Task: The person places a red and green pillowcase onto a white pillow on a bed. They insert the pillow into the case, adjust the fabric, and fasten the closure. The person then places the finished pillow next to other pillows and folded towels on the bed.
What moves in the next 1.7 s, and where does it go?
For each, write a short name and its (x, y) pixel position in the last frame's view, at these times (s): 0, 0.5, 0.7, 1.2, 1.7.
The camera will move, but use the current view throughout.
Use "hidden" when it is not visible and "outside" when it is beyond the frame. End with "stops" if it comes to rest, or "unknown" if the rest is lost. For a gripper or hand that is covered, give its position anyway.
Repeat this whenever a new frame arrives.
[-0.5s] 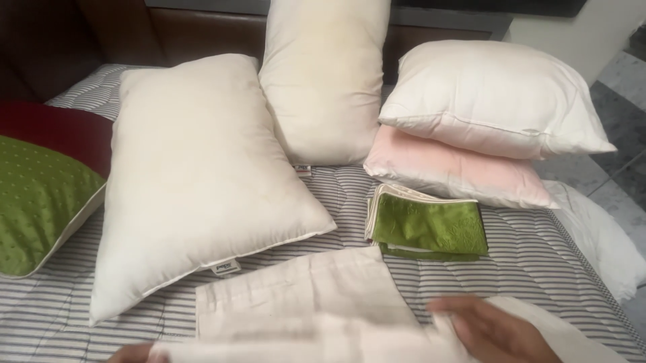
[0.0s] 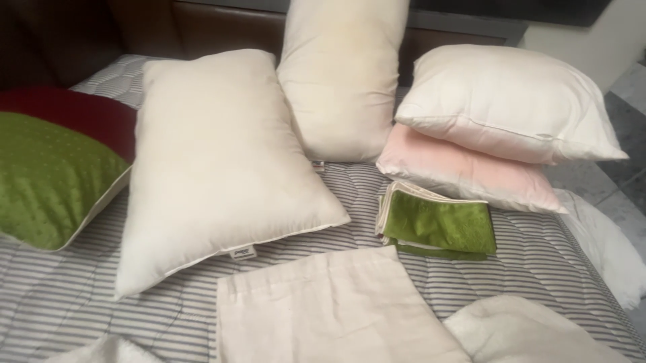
off-white pillowcase: (325, 318) (325, 318) (324, 298) (308, 263) (267, 244)

